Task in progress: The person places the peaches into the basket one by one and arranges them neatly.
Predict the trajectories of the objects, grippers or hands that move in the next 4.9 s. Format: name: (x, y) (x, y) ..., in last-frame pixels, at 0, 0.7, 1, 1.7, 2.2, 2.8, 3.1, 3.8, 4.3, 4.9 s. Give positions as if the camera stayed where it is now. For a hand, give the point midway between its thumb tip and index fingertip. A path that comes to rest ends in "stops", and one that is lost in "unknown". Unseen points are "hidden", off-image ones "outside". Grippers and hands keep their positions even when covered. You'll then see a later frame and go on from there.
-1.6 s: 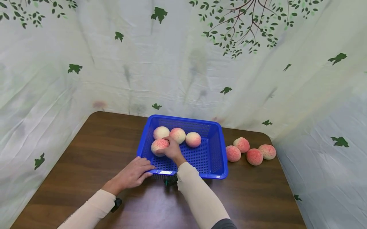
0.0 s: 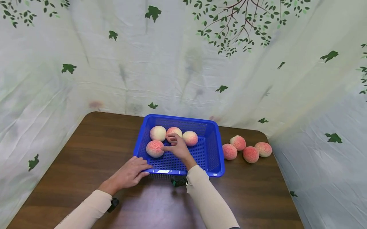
rosy pink peach: (229, 151) (229, 151) (229, 151) (229, 151) (229, 151) (228, 151) (228, 152) (228, 153) (232, 152) (237, 150)
right hand: (160, 141) (188, 139) (204, 137) (227, 139) (226, 144) (222, 147) (221, 149) (222, 150) (226, 148) (232, 146)

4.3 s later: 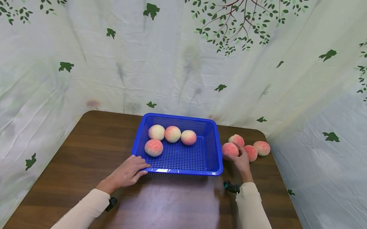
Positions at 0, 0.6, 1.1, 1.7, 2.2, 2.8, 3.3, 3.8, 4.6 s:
rosy pink peach: (231, 151) (235, 149) (225, 146) (209, 143) (197, 143) (187, 144) (178, 144) (172, 147) (171, 149)
right hand: (225, 147) (231, 145) (220, 142) (204, 141) (191, 139) (180, 141) (172, 142) (166, 146) (166, 148)

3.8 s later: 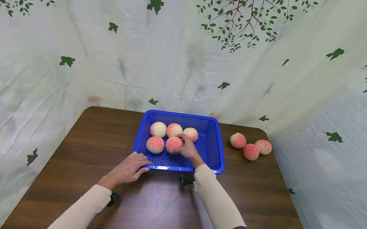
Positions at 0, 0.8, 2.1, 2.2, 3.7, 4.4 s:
right hand: (168, 144) (167, 146) (182, 139) (187, 138) (247, 142) (246, 148)

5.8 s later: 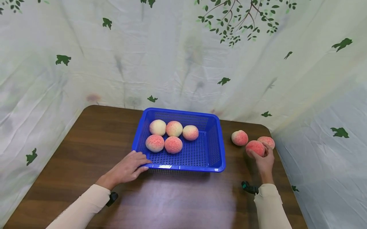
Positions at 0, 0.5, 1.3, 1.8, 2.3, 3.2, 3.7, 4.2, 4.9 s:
reddish pink peach: (255, 149) (249, 144) (230, 139) (221, 137) (209, 137) (193, 140) (191, 144) (190, 146) (189, 147)
right hand: (252, 145) (245, 140) (225, 135) (217, 133) (205, 134) (187, 137) (185, 142) (184, 144) (182, 144)

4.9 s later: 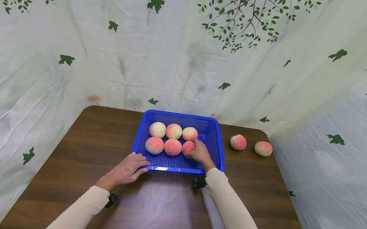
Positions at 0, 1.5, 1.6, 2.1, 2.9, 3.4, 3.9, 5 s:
cream and pink peach: (238, 142) (238, 142) (238, 142) (238, 142) (239, 142) (241, 145) (240, 144) (229, 146)
right hand: (182, 146) (230, 133) (234, 134) (236, 136) (235, 141) (238, 142) (236, 141) (224, 144)

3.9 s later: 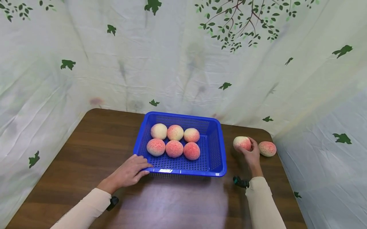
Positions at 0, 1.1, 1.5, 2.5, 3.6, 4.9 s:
cream and pink peach: (242, 144) (230, 147) (218, 146) (190, 148) (163, 158) (165, 160)
right hand: (238, 141) (226, 145) (213, 144) (185, 146) (157, 155) (159, 157)

